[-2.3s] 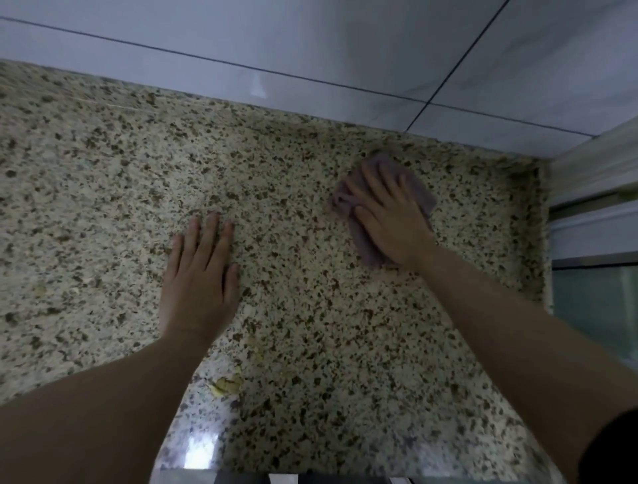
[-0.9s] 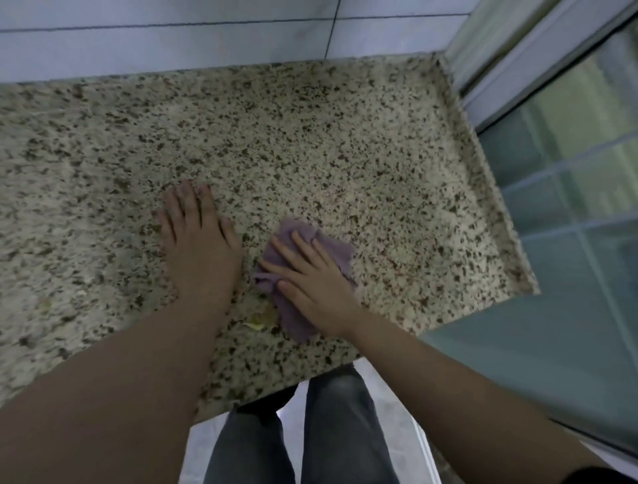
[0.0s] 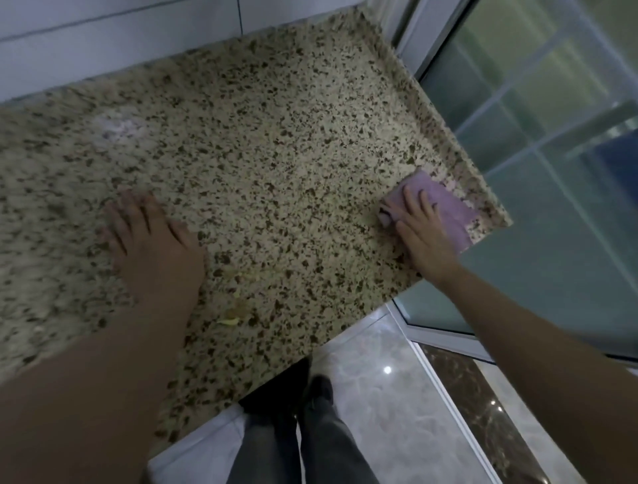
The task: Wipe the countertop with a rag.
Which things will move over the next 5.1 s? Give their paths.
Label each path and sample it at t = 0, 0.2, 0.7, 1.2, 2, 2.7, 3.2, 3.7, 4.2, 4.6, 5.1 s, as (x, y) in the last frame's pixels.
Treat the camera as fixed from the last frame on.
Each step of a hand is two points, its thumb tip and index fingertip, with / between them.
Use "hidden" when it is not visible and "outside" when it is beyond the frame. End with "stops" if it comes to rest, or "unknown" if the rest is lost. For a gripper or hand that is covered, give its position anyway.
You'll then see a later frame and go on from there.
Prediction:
purple rag: (429, 210) (385, 238) (297, 285) (380, 224) (263, 212) (253, 264) (331, 275) (256, 184) (193, 107) (70, 148) outside
left hand: (171, 219)/(136, 197) (172, 219)/(136, 195) (127, 232)/(136, 223) (66, 323)/(83, 331) (23, 332)/(60, 332) (98, 314)/(124, 322) (36, 301)/(68, 300) (38, 250)/(30, 222) (41, 253)/(26, 220) (43, 253)/(27, 219) outside
right hand: (396, 222)/(387, 202) (352, 248)/(340, 225) (298, 274)/(278, 280) (400, 203)/(372, 192) (232, 220)/(221, 204) (267, 241)/(245, 256) (308, 276)/(312, 260) (232, 179)/(247, 164) (158, 108)/(164, 103) (47, 167)/(30, 153) outside

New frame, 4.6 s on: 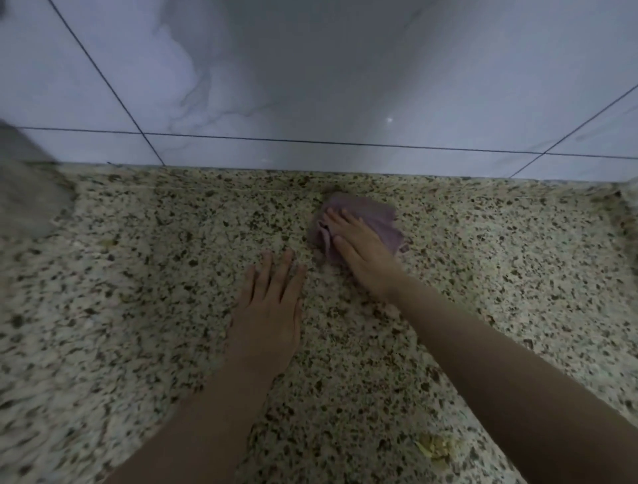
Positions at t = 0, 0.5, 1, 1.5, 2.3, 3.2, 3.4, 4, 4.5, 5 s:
purple rag: (359, 228) (292, 257) (244, 326) (287, 427) (242, 434) (383, 471) (444, 481) (593, 444) (482, 471) (466, 470)
left hand: (298, 299)/(295, 263) (222, 278)/(232, 271) (233, 319)/(244, 316) (271, 435)/(290, 412) outside/(154, 466) outside/(380, 462) outside/(411, 448) outside/(398, 441) outside/(392, 469) outside/(357, 468)
right hand: (338, 236)/(325, 217) (275, 270)/(262, 253) (230, 361)/(242, 370) (286, 456)/(312, 473) (222, 474)/(214, 453) outside outside (595, 421)/(573, 426) outside/(426, 452) outside/(408, 424)

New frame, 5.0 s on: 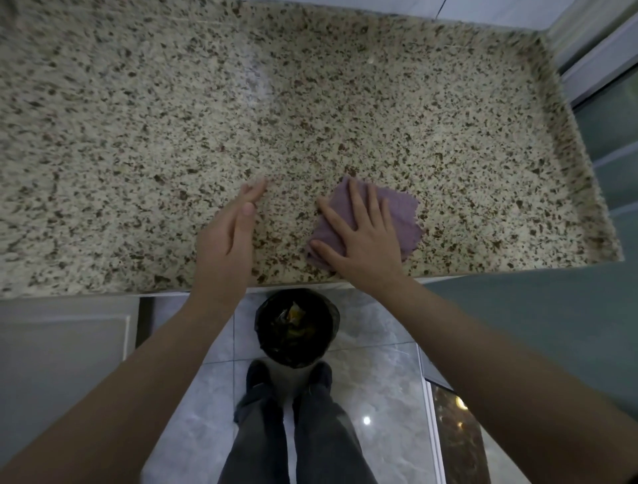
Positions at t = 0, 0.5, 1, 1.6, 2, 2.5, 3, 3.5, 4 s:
purple rag: (367, 225) (354, 236) (347, 265) (313, 332) (315, 323) (319, 322) (315, 322) (314, 325) (303, 349)
left hand: (248, 204)/(261, 184) (248, 207)/(266, 190) (260, 320)/(275, 341) (287, 349)/(290, 344) (312, 345)/(315, 325) (312, 332)/(306, 317) (301, 325)/(292, 312) (302, 330)/(300, 313) (294, 314)/(299, 316)
right hand: (316, 241)/(323, 198) (316, 238)/(314, 218) (321, 268)/(314, 256) (329, 313)/(313, 306) (325, 322)/(308, 315) (333, 318)/(314, 316) (330, 321)/(310, 321) (331, 321)/(312, 319) (336, 317)/(298, 319)

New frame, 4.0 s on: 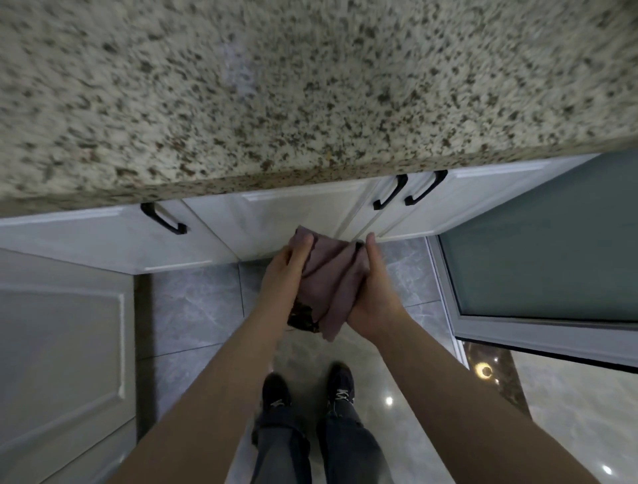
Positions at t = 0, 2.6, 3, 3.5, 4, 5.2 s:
purple rag: (328, 279) (532, 222) (541, 72) (453, 55) (414, 4) outside
right hand: (366, 234)/(318, 245) (582, 267)/(554, 147) (606, 77)/(570, 26) (427, 70)/(432, 26) (383, 42)/outside (323, 24)/outside

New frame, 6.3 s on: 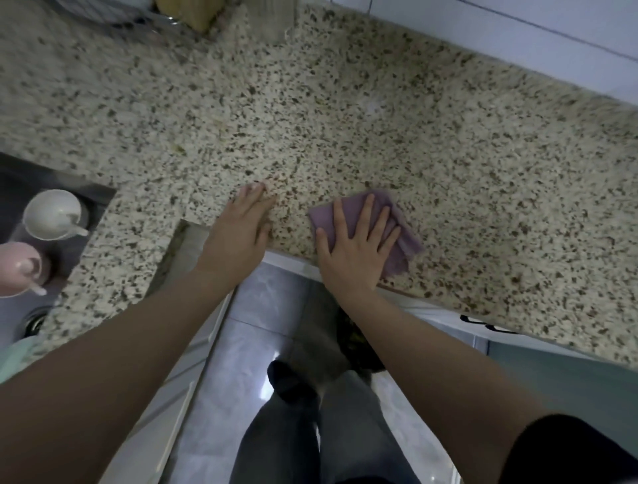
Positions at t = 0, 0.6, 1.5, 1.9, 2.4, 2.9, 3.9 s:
purple rag: (365, 234) (375, 160) (378, 65) (329, 55) (254, 92) (171, 116) (278, 205)
left hand: (265, 222)/(274, 195) (283, 177)/(285, 148) (269, 110)/(271, 93) (247, 107)/(250, 91) (186, 106)/(188, 75) (92, 161)/(85, 127) (208, 205)/(212, 176)
right hand: (324, 233)/(343, 202) (334, 167)/(348, 139) (353, 67)/(360, 38) (306, 60)/(307, 30) (232, 107)/(225, 71) (151, 153)/(129, 121) (257, 221)/(251, 211)

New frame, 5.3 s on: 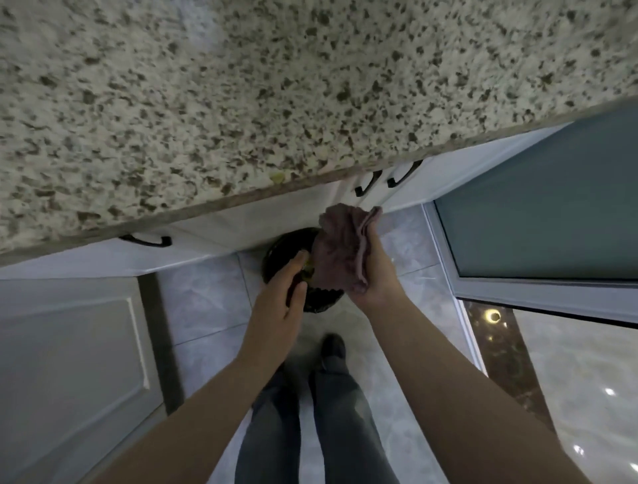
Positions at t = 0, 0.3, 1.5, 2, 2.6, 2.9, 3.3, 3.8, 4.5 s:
purple rag: (343, 247) (348, 261) hidden (264, 311) (85, 438) (161, 473) (470, 147) (582, 19) outside
left hand: (305, 281)/(308, 253) (334, 257)/(335, 232) (343, 278)/(362, 278) (247, 279)/(248, 274) unknown
right hand: (364, 215)/(335, 216) (358, 239)/(327, 238) unknown

